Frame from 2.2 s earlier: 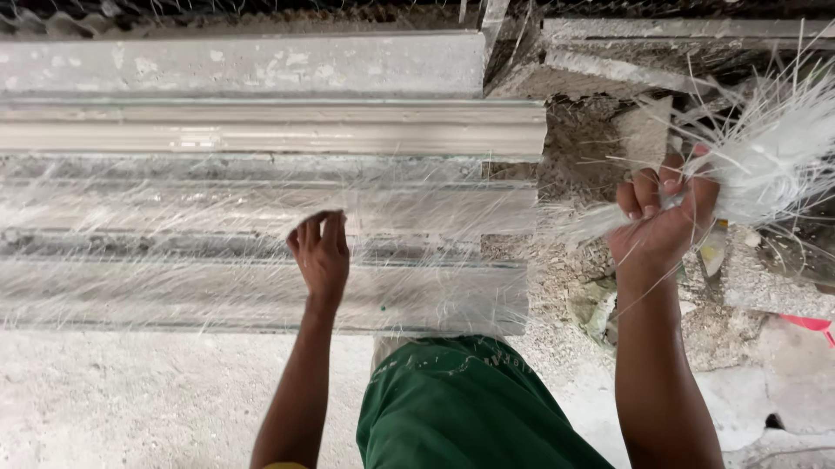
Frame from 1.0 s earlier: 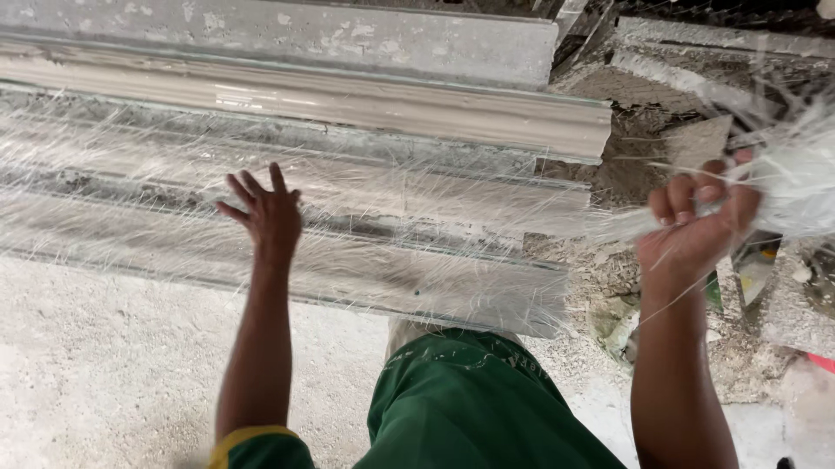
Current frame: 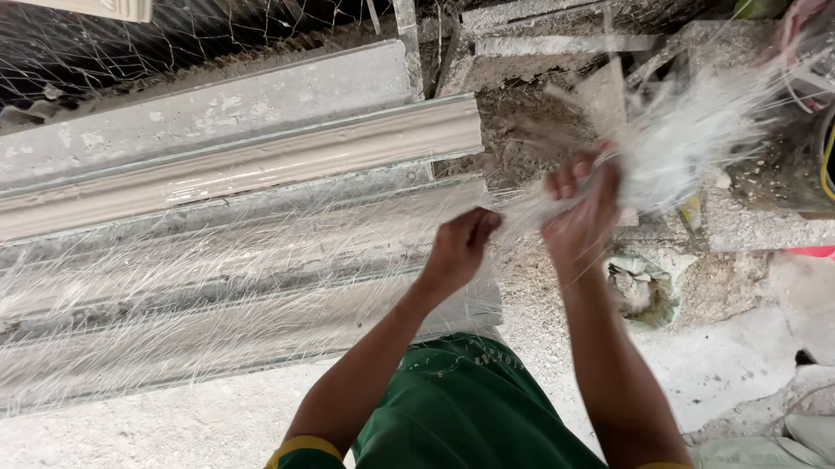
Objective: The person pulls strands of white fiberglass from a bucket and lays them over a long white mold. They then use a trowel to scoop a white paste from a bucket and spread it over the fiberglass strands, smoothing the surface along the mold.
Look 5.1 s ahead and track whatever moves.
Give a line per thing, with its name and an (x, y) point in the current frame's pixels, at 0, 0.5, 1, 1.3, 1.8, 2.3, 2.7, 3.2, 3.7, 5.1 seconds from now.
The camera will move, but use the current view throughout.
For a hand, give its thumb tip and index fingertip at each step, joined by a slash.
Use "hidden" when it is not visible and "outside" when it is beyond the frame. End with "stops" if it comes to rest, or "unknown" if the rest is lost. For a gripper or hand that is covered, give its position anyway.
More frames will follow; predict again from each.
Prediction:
bundle of white fiberglass strands: (639, 167) (719, 153) (490, 99) (267, 184) outside outside outside outside outside outside
left hand: (489, 221)/(492, 233) (437, 210)/(412, 182) (242, 240)/(244, 241) (130, 255)/(120, 240) outside outside outside outside outside outside
right hand: (604, 158)/(597, 151) (716, 137)/(699, 115) (519, 66)/(499, 70) (251, 165)/(251, 164) outside outside outside outside outside outside

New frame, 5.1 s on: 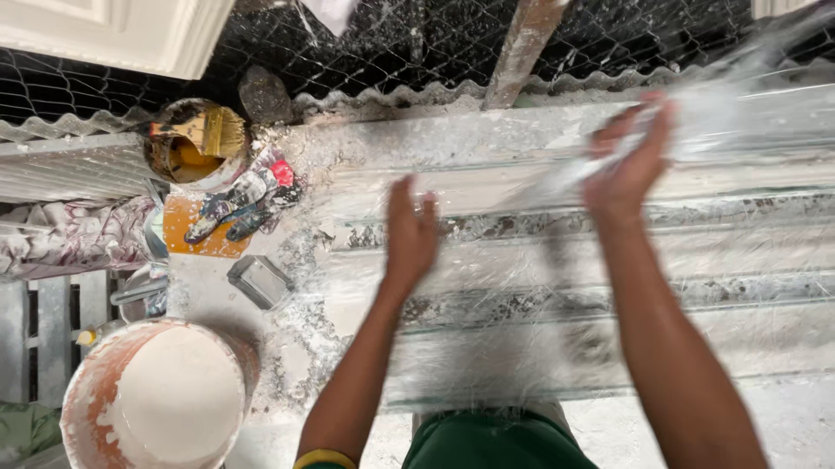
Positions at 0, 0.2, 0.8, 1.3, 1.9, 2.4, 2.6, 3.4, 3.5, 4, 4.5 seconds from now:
bundle of white fiberglass strands: (665, 128) (665, 118) (812, 69) (787, 89) (729, 112) (713, 149) outside outside outside outside outside
left hand: (429, 198)/(411, 180) (464, 209)/(469, 210) (472, 179)/(468, 181) (403, 207)/(397, 210) (543, 211)/(549, 215) (596, 206)/(591, 202) (568, 191)/(566, 193) (524, 185)/(506, 175) (577, 167)/(551, 155) (601, 185)/(588, 185) (656, 201)/(664, 196)
right hand: (669, 106)/(638, 102) (672, 95)/(637, 100) outside/(803, 45) (817, 68)/(778, 80) (732, 92)/(697, 92) (716, 131)/(688, 126) outside outside outside outside outside

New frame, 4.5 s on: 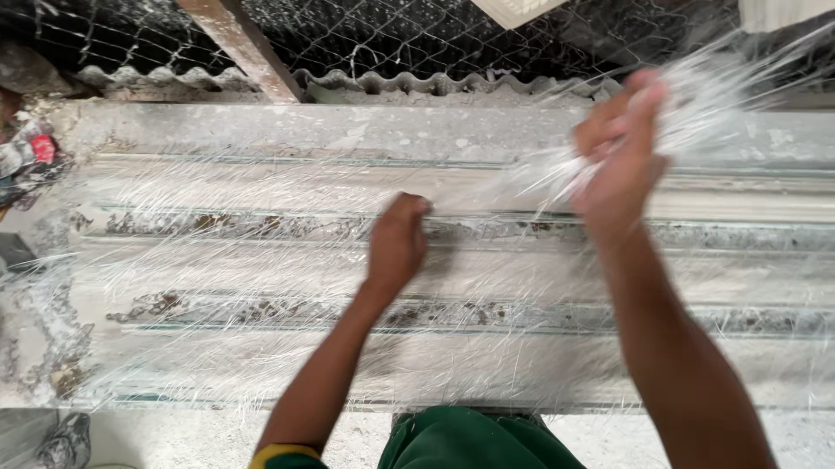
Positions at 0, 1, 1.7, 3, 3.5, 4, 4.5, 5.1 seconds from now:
bundle of white fiberglass strands: (646, 130) (750, 136) (687, 164) (807, 152) hidden hidden hidden hidden
left hand: (418, 212)/(427, 208) (460, 194)/(423, 168) (606, 216)/(597, 207) (625, 194)/(629, 185) (411, 344)/(392, 320) outside outside outside
right hand: (656, 104)/(613, 99) (749, 103)/(707, 96) (693, 146)/(663, 128) outside/(822, 127) (458, 252)/(459, 258) outside outside outside

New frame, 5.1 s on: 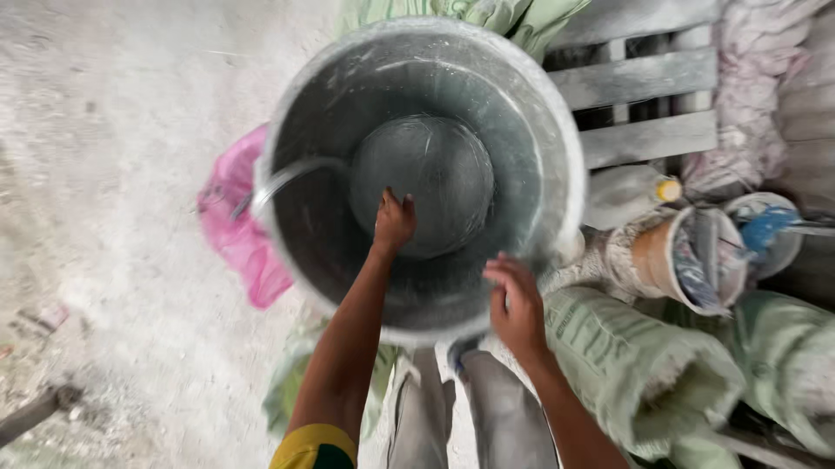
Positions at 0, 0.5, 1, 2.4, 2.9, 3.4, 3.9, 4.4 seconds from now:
bundle of white fiberglass strands: hidden hidden (436, 186) outside outside outside outside outside
left hand: (418, 174)/(383, 159) (456, 205)/(433, 173) (416, 188)/(422, 184) outside outside outside outside outside
right hand: (497, 278)/(487, 266) (513, 335)/(504, 324) (469, 297)/(465, 283) outside outside outside outside outside

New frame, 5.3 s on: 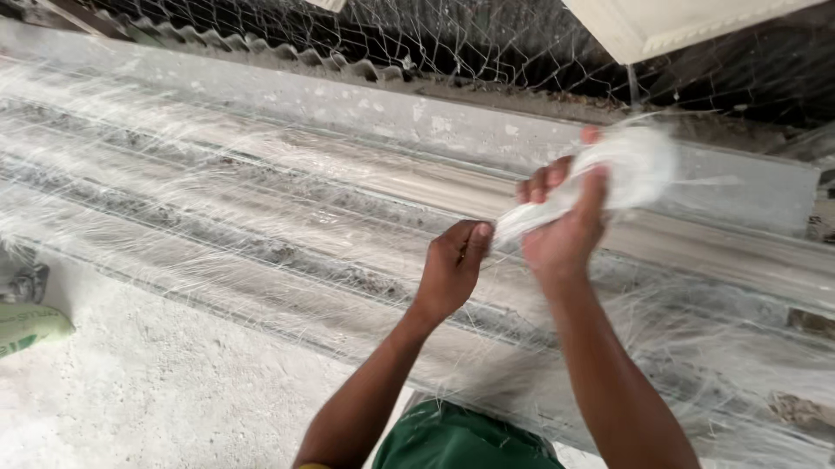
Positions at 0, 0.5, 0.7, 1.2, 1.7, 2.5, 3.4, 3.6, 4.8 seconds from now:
bundle of white fiberglass strands: (600, 180) (665, 172) (668, 172) (650, 199) outside outside outside outside outside
left hand: (473, 229)/(478, 227) (448, 194)/(439, 168) (480, 224)/(487, 232) (507, 226)/(511, 224) (500, 200)/(487, 176) (623, 247)/(608, 217) (719, 274)/(709, 281) (662, 240)/(642, 239) (793, 267)/(784, 266)
right hand: (603, 166)/(589, 141) (686, 171)/(650, 154) (680, 156)/(680, 123) (671, 187)/(641, 163) outside outside outside outside outside

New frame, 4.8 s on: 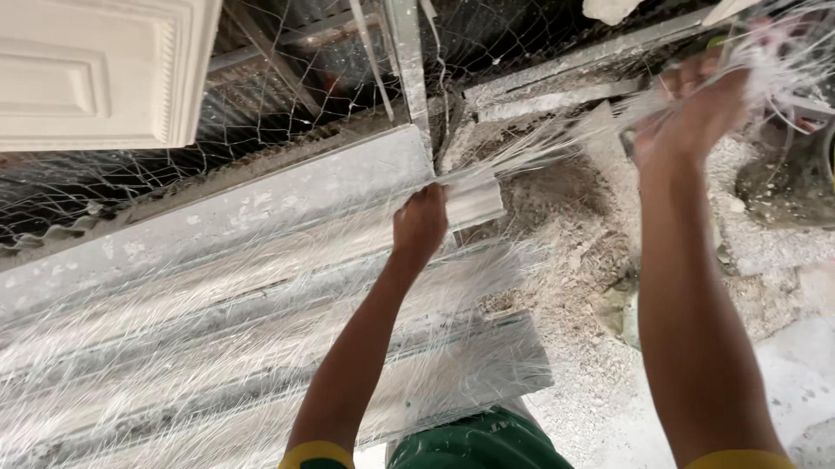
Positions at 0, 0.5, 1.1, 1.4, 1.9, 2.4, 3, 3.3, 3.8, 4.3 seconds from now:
bundle of white fiberglass strands: (724, 81) (669, 121) (634, 129) (704, 129) (690, 98) (454, 184) (407, 133) (199, 270) (89, 190) hidden
left hand: (434, 199)/(436, 200) (463, 205)/(463, 206) (479, 206)/(489, 207) (444, 206)/(440, 184) (376, 226)/(375, 232) (383, 243)/(370, 224) (162, 293)/(146, 283) (206, 296)/(206, 285) (80, 339)/(65, 319) outside
right hand: (746, 61)/(716, 46) (676, 103)/(667, 84) (639, 110)/(625, 96) (725, 116)/(688, 100) (681, 65)/(668, 50) (431, 181)/(408, 174) (391, 106)/(386, 135) (192, 252)/(186, 262) (48, 176)/(71, 167) (61, 266)/(48, 253)

